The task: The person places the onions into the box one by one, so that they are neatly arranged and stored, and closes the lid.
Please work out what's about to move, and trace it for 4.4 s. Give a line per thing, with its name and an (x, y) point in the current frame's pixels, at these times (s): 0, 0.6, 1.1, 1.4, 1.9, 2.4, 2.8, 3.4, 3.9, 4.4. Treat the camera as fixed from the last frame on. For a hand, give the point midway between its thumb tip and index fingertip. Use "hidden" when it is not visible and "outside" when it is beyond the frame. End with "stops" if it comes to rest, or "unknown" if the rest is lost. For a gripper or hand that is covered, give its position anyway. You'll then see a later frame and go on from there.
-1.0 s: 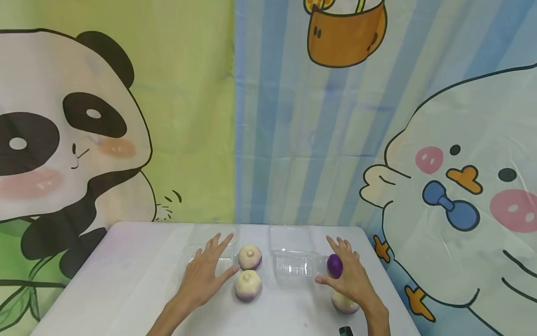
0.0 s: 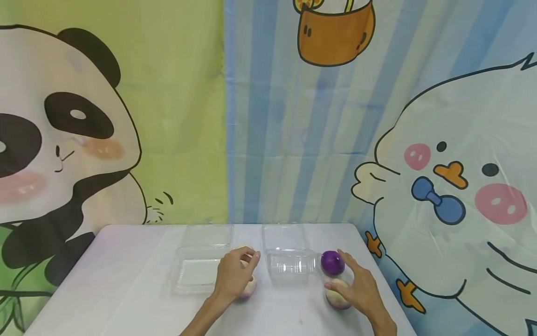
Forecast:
left hand: (257, 257) (264, 258) (267, 257) (268, 258) (269, 259) (271, 258) (271, 258) (272, 269) (272, 282) (272, 289)
right hand: (330, 268) (334, 278) (336, 286) (338, 290) (338, 293) stops

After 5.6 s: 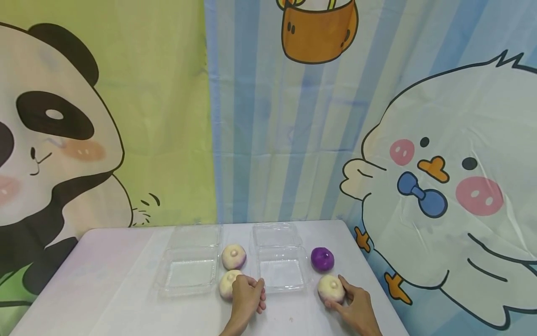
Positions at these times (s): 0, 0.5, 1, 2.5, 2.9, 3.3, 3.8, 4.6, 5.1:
cream onion with purple base: (330, 288) (330, 287) (330, 286) (325, 277) (320, 276) (317, 273) (313, 272) (306, 269) (303, 269)
right hand: (330, 290) (329, 288) (330, 286) (324, 277) (319, 276) (315, 275) (312, 273) (305, 269) (302, 269)

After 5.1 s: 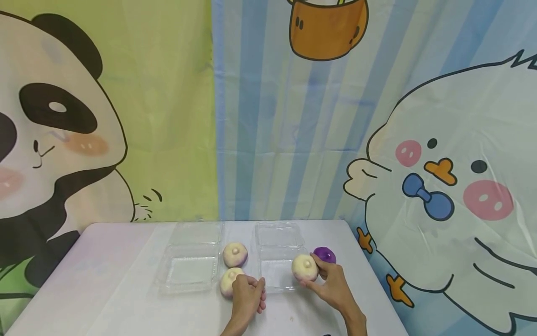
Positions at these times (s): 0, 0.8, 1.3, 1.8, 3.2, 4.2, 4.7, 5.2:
cream onion with purple base: (305, 269) (301, 268) (297, 267) (294, 267) (282, 269) (277, 271) stops
right hand: (303, 269) (299, 269) (296, 267) (293, 266) (281, 269) (276, 272) stops

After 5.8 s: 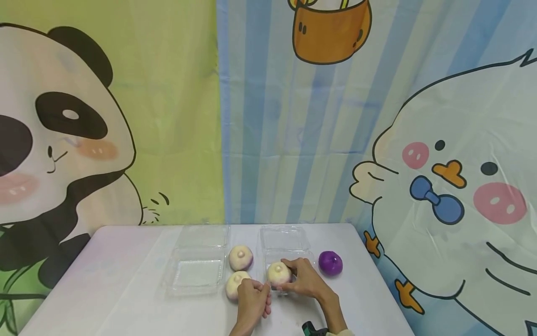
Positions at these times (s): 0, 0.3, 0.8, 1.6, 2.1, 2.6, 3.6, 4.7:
right hand: (276, 276) (276, 276) (274, 276) (276, 276) (281, 271) (288, 268) (299, 263) (315, 259)

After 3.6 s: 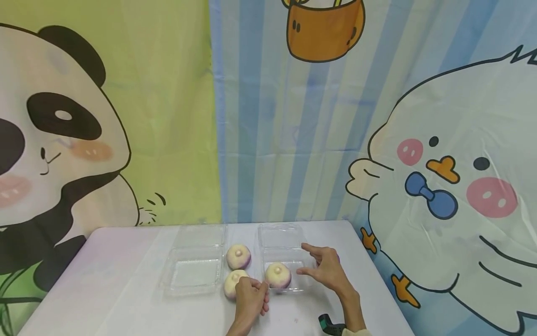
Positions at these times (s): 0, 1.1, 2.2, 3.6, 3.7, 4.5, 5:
right hand: (297, 260) (313, 256) (328, 256) (328, 261) stops

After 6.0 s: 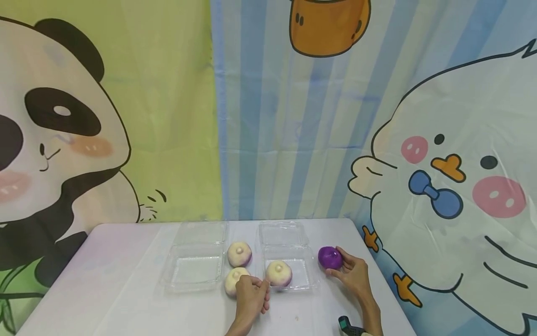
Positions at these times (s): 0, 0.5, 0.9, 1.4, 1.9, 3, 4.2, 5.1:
purple onion: (330, 259) (330, 256) (330, 256) (330, 254) (329, 253) (325, 254) (319, 253) (316, 258)
right hand: (331, 259) (331, 258) (331, 258) (330, 256) (329, 255) (324, 256) (318, 254) (314, 259)

